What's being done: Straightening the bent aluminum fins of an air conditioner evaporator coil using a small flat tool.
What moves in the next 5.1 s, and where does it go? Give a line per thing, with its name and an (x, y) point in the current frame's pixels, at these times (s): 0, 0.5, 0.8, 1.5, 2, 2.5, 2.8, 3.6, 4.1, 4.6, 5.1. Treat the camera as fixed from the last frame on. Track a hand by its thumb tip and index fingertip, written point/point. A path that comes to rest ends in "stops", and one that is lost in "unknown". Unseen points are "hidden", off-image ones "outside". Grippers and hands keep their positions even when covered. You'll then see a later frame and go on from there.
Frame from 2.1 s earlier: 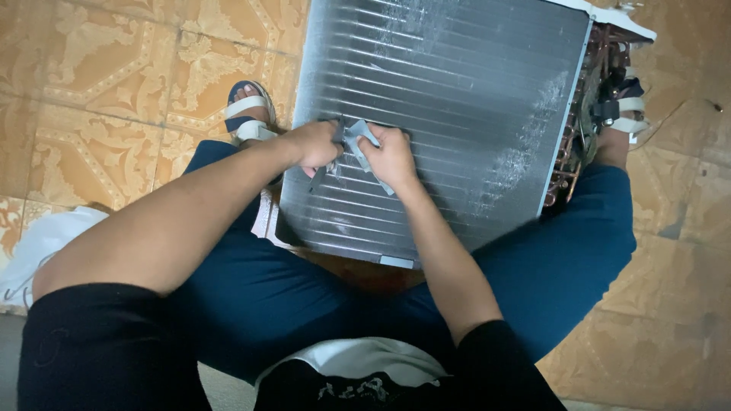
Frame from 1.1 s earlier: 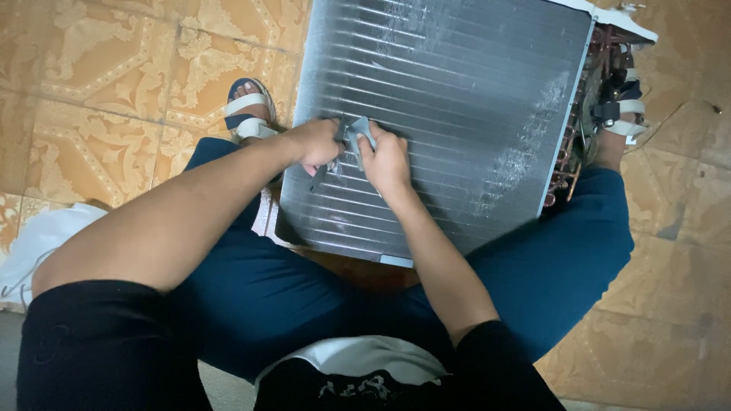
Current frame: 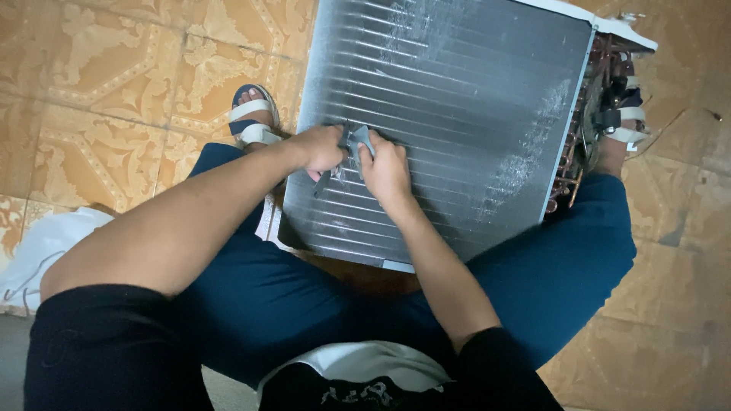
light gray rectangular metal strip: (361, 151) (361, 164) (360, 164) (360, 164) (357, 165) (356, 163) (359, 164) (365, 165) (366, 170) stops
left hand: (347, 153)/(338, 138) (347, 151)/(338, 137) (348, 152)/(339, 138) (345, 153)/(339, 138) (346, 153)/(338, 138) (342, 153)/(337, 135) (345, 154)/(338, 136) (343, 154)/(336, 139) (349, 158)/(344, 146) (351, 163)/(344, 155) (357, 164)/(341, 158)

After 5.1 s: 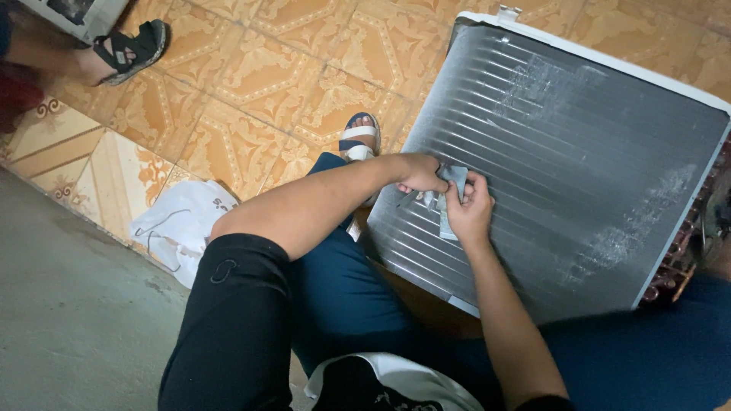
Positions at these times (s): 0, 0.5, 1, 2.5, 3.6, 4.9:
gray flat metal scraper blade: (421, 185) (422, 185) (421, 186) (421, 185) (416, 183) (409, 165)
left hand: (443, 191)/(427, 183) (443, 192)/(425, 187) (443, 193)/(424, 188) (441, 191)/(422, 186) (438, 191)/(418, 188) (422, 170)/(421, 176)

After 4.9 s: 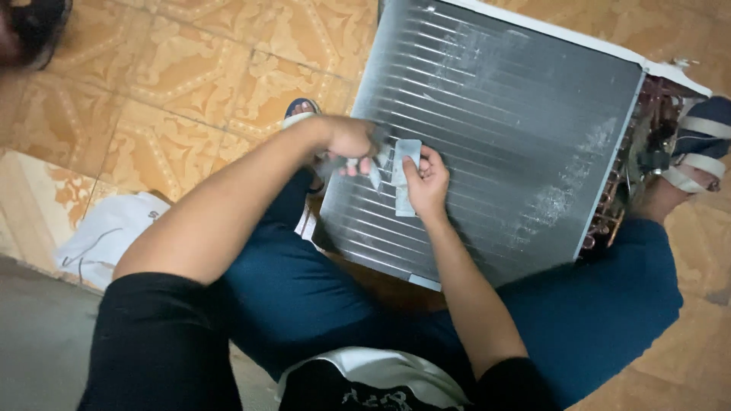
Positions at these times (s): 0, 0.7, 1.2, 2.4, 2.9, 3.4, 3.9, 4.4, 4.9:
light gray rectangular metal strip: (407, 177) (403, 171) (404, 156) (414, 158) (409, 175) stops
gray flat metal scraper blade: (352, 152) (355, 199) (370, 185) (351, 155) (363, 159) stops
left hand: (366, 156)/(367, 161) (362, 241)/(338, 233) (374, 218)/(376, 219) (354, 158)/(356, 139) (362, 163)/(361, 150) (363, 165)/(363, 149) stops
right hand: (407, 160)/(415, 148) (404, 158)/(415, 145) (401, 159)/(413, 145) (417, 157)/(419, 156) (397, 169)/(401, 175) (396, 172)/(397, 177) stops

